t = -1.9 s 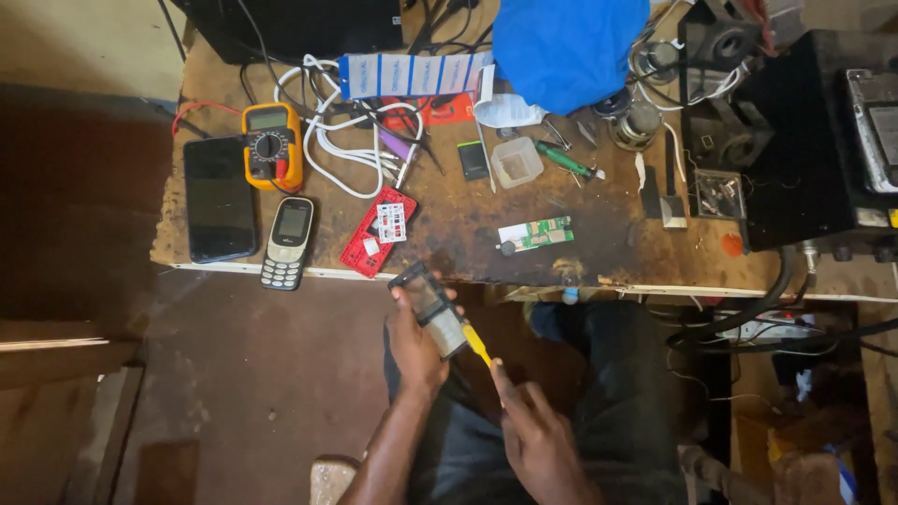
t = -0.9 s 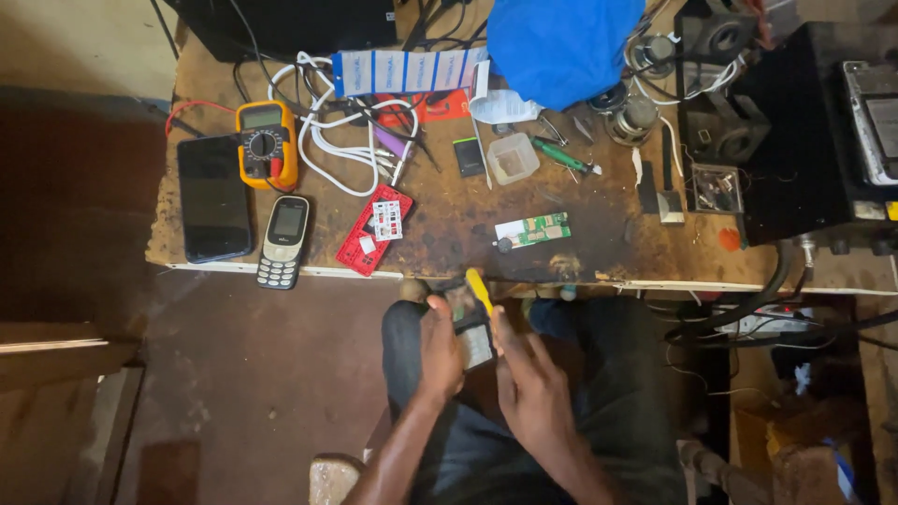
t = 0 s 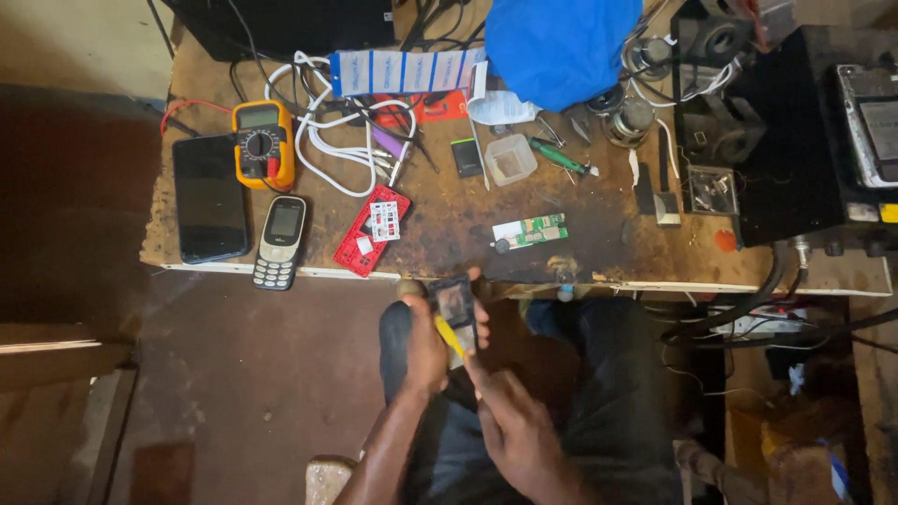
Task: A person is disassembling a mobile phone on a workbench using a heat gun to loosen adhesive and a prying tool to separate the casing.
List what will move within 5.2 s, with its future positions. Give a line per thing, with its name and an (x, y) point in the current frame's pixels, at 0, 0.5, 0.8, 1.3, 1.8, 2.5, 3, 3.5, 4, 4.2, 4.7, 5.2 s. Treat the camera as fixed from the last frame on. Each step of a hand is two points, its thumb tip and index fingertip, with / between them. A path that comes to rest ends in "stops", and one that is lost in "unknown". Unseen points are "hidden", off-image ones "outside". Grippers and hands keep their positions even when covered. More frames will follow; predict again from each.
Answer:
black phone front casing: (456, 320) (452, 320) (433, 310) (429, 307) (433, 309) (449, 319) (457, 321) (448, 317) (464, 327) (471, 327) (469, 323) (464, 321)
yellow toothbrush: (460, 352) (456, 341) (460, 380) (458, 377) (507, 369) (491, 350) (484, 335) (479, 341) (480, 318) (472, 329) (484, 320) (460, 356)
left hand: (408, 298)/(476, 272) (402, 297)/(471, 269) (401, 284)/(451, 258) (392, 282)/(442, 256) (390, 284)/(449, 261) (409, 294)/(465, 283) (424, 304)/(465, 304) (407, 302)/(464, 307) (436, 309)/(468, 290) (431, 311)/(478, 290) (435, 314)/(468, 289) (417, 308)/(483, 282)
right hand: (485, 397)/(467, 353) (480, 396)/(463, 346) (489, 434)/(466, 381) (491, 428)/(467, 381) (533, 420)/(516, 374) (509, 399)/(499, 353) (499, 386)/(492, 337) (498, 390)/(488, 341) (494, 370)/(486, 322) (492, 382)/(482, 331) (499, 368)/(494, 323) (488, 411)/(470, 365)

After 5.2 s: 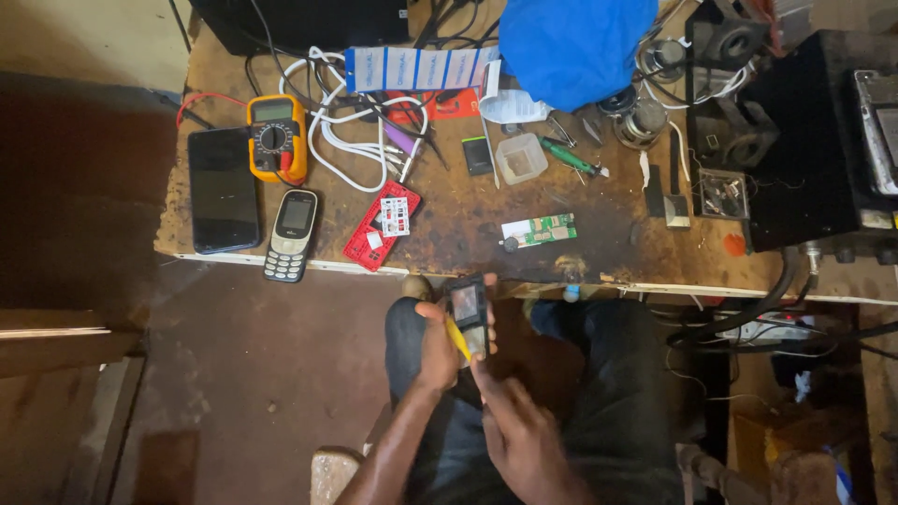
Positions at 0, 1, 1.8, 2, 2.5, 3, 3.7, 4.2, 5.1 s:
black phone front casing: (470, 318) (446, 312) (441, 309) (439, 309) (444, 311) (432, 308) (436, 310) (430, 308) (427, 305)
yellow toothbrush: (466, 353) (470, 386) (498, 366) (496, 366) (496, 363) (505, 377) (492, 348) (501, 377) (494, 362)
left hand: (424, 305)/(490, 281) (393, 285)/(468, 285) (385, 284)/(457, 286) (384, 285)/(457, 286) (389, 285)/(460, 285) (378, 285)/(449, 284) (379, 287)/(449, 286) (371, 286)/(441, 282) (371, 284)/(437, 282)
right hand: (493, 408)/(475, 362) (499, 438)/(479, 389) (519, 416)/(507, 371) (520, 412)/(501, 369) (517, 412)/(505, 361) (522, 413)/(510, 375) (513, 393)/(501, 350) (525, 415)/(511, 375) (515, 405)/(502, 365)

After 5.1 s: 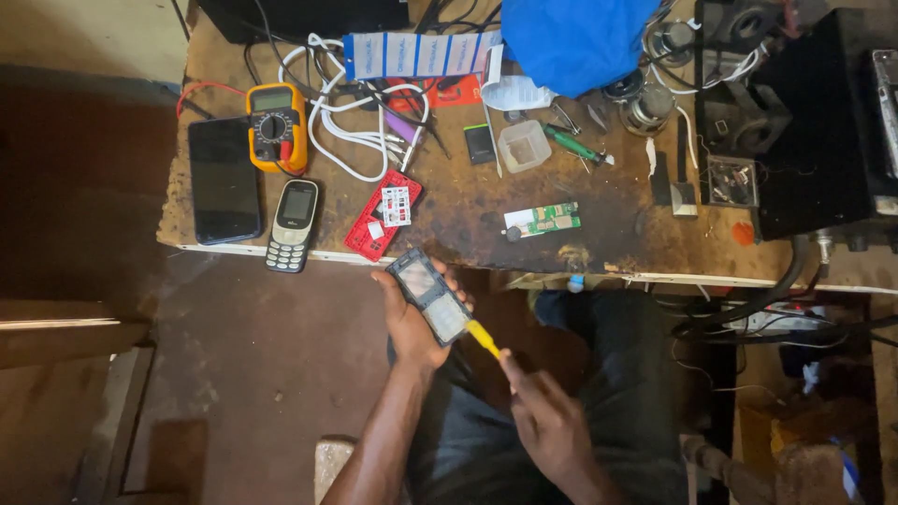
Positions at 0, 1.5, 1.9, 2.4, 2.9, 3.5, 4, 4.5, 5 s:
yellow toothbrush: (497, 353) (480, 369) (495, 357) (496, 356) (498, 362) (501, 366) (466, 350) (470, 354) (472, 365)
left hand: (373, 275)/(439, 273) (376, 278)/(445, 275) (378, 280)/(449, 276) (384, 280)/(454, 277) (382, 278)/(452, 276) (381, 278)/(453, 275) (392, 278)/(460, 277) stops
right hand: (517, 397)/(505, 357) (510, 406)/(493, 366) (514, 402)/(504, 358) (517, 402)/(506, 357) (518, 406)/(506, 361) (523, 410)/(509, 366) (491, 399)/(475, 353) (497, 399)/(479, 356) (500, 411)/(479, 366)

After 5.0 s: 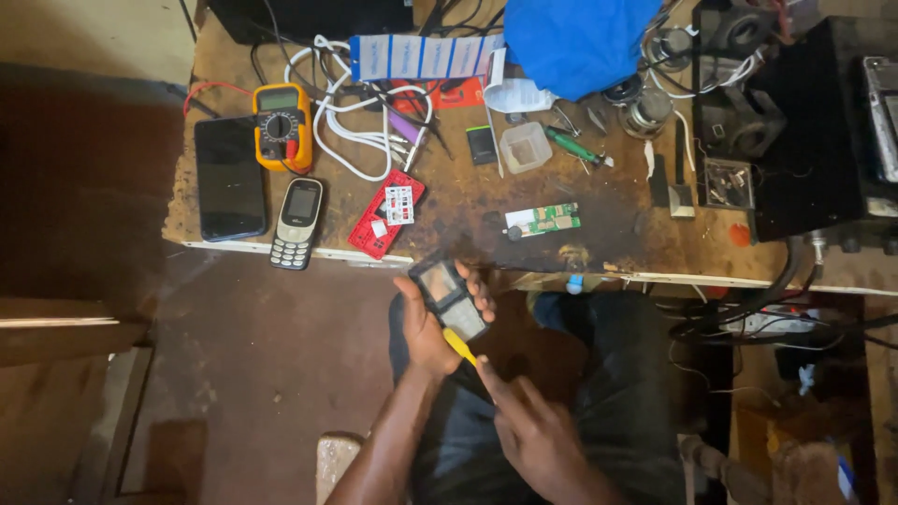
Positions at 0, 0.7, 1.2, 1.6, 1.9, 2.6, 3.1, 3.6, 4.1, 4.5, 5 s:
black phone front casing: (448, 297) (447, 298) (454, 299) (468, 309) (464, 305) (453, 299) (461, 304) (446, 296) (440, 294) stops
yellow toothbrush: (474, 362) (463, 344) (461, 334) (470, 309) (491, 293) (485, 309) (494, 321) (499, 364) (482, 368) (472, 369) (469, 370)
left hand: (394, 278)/(460, 275) (393, 285)/(468, 275) (399, 283)/(481, 262) (432, 304)/(468, 278) (424, 287)/(491, 269) (419, 271)/(468, 258) (428, 270)/(476, 263) (405, 265)/(458, 252) (398, 265)/(451, 249) stops
right hand: (502, 407)/(481, 362) (489, 391)/(470, 345) (486, 381)/(470, 335) (496, 357)/(481, 310) (507, 344)/(502, 296) (505, 361)/(494, 312) (512, 372)/(502, 326) (524, 407)/(508, 362) (507, 403)/(491, 361) (498, 405)/(483, 367) (495, 407)/(478, 366)

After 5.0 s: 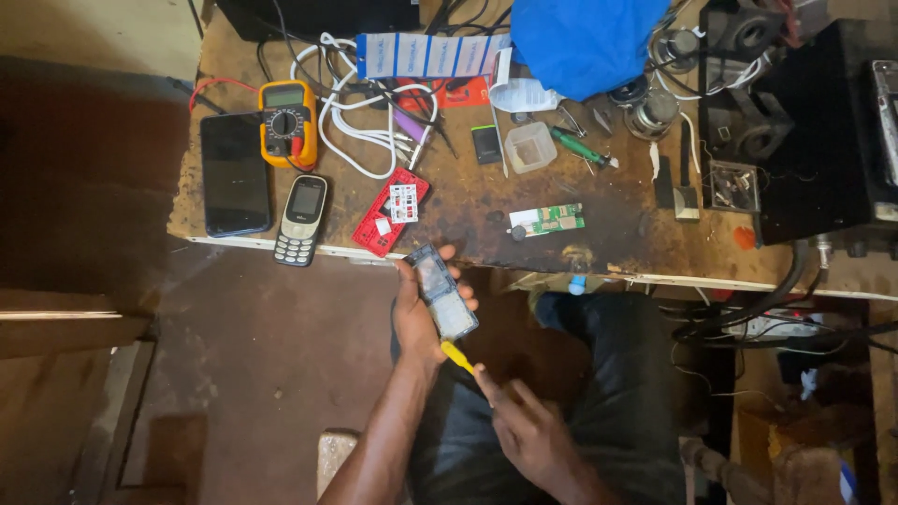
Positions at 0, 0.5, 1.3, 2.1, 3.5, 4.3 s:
black phone front casing: (442, 293) (443, 295) (463, 291) (477, 298) (466, 309) (472, 277)
yellow toothbrush: (471, 370) (522, 348) (516, 352) (519, 342) (514, 335) (508, 272)
left hand: (398, 265)/(451, 252) (390, 266)/(460, 249) (454, 268)/(449, 259) (456, 275)/(468, 265) (463, 278)/(472, 264) (426, 272)/(432, 252)
right hand: (497, 408)/(481, 367) (535, 383)/(531, 345) (527, 387)/(523, 348) (528, 375)/(523, 337) (516, 363)/(519, 340) (495, 307)/(503, 295)

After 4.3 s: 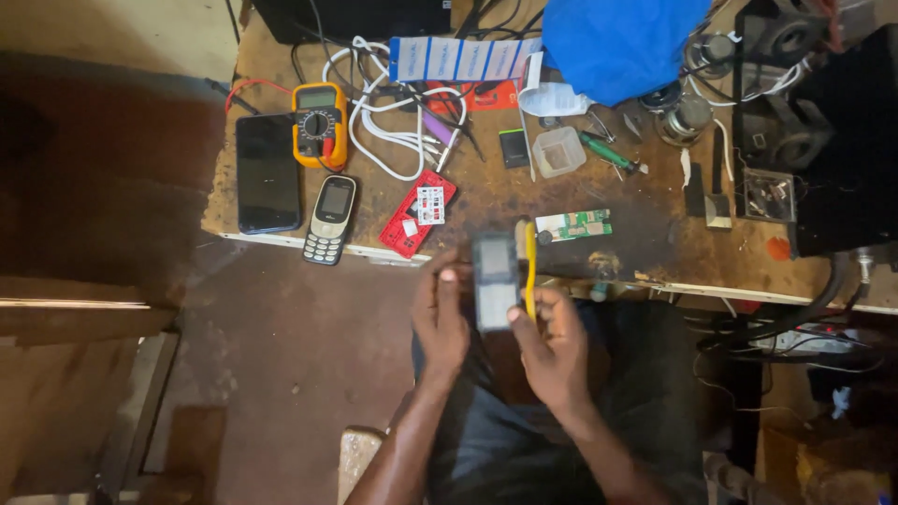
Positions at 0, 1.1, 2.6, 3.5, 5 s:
black phone front casing: (495, 281) (455, 224) stops
yellow toothbrush: (532, 276) (470, 227) (460, 206) (465, 190) (525, 261)
red phone frame: (418, 215) (418, 215) (428, 218) (391, 212) (464, 265)
left hand: (450, 274)/(456, 254) (429, 253)/(393, 221) (441, 250)/(406, 228) (410, 245)/(363, 232) (443, 283)/(426, 223)
right hand: (517, 311)/(525, 299) (458, 259)/(468, 232) (443, 239)/(449, 225) (465, 219)/(467, 212) (498, 285)/(505, 284)

